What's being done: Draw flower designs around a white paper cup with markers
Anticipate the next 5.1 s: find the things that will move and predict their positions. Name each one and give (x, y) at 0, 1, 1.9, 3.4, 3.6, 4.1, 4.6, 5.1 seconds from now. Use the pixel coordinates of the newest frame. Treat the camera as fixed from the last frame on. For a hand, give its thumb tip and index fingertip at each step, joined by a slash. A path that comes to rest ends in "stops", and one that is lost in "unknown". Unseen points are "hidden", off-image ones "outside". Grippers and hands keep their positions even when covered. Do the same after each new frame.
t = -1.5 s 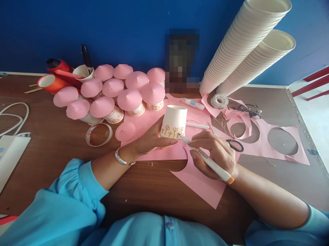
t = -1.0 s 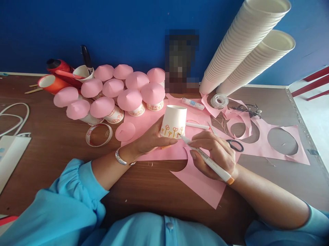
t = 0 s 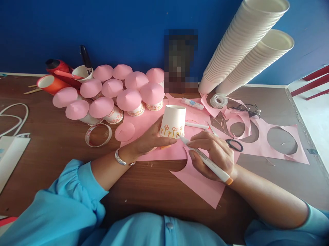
left hand: (180, 140)/(180, 122) (180, 138)/(179, 125) (182, 142)/(181, 128) (182, 142)/(180, 129) (181, 142)/(180, 129) (181, 143)/(182, 124) stops

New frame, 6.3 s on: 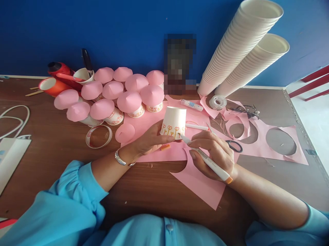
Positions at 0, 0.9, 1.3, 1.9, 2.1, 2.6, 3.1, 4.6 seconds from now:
white paper cup with flower drawings: (174, 124) (173, 123) (173, 123) (174, 119) (172, 118) (171, 121) stops
left hand: (180, 139)/(181, 129) (179, 137)/(181, 127) (180, 137)/(181, 127) (173, 131)/(179, 123) (173, 133)/(178, 125) (178, 138)/(177, 129) (180, 139)/(178, 130) (181, 141)/(181, 131)

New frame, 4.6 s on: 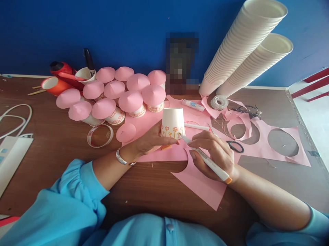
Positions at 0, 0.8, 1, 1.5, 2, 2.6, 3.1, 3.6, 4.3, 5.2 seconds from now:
left hand: (183, 141)/(182, 131) (182, 140)/(180, 130) (181, 140)/(181, 129) (182, 140)/(180, 128) (177, 139)/(178, 125) (181, 139)/(180, 130) (180, 139)/(179, 130) (182, 141)/(179, 133) (181, 140)/(179, 132) (180, 138)/(179, 129)

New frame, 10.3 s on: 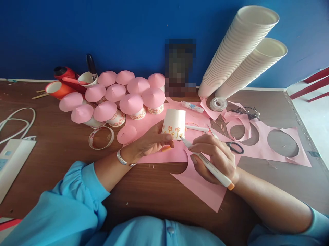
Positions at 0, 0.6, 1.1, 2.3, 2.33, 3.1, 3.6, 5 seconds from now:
left hand: (177, 138)/(180, 130) (178, 142)/(178, 131) (180, 143)/(182, 133) (184, 144)/(179, 131) stops

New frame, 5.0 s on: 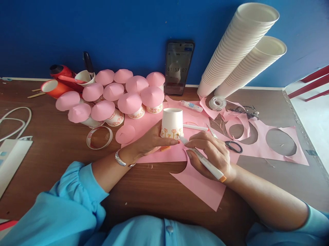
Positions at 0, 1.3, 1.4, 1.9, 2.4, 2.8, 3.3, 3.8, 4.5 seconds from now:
white paper cup with flower drawings: (172, 124) (172, 123) (172, 123) (172, 123) (171, 122) (176, 131) (174, 124) (171, 121) (172, 122)
white marker with orange end: (202, 159) (208, 156) (208, 156) (207, 157) (209, 137) (201, 133) (202, 132) (203, 158) (202, 157)
left hand: (182, 143)/(179, 132) (172, 137)/(175, 129) (172, 137)/(175, 129) (174, 137)/(176, 129) (170, 136)/(178, 126) (169, 145)/(183, 137) (181, 142)/(182, 123) (176, 137)/(180, 119) (179, 140)/(179, 121)
right hand: (191, 148)/(186, 148) (195, 146)/(191, 146) (195, 146)/(191, 146) (194, 147)/(188, 146) (188, 144)/(196, 126) (181, 146)/(192, 122) (185, 144)/(196, 120) (191, 150)/(187, 147) (191, 148)/(188, 147)

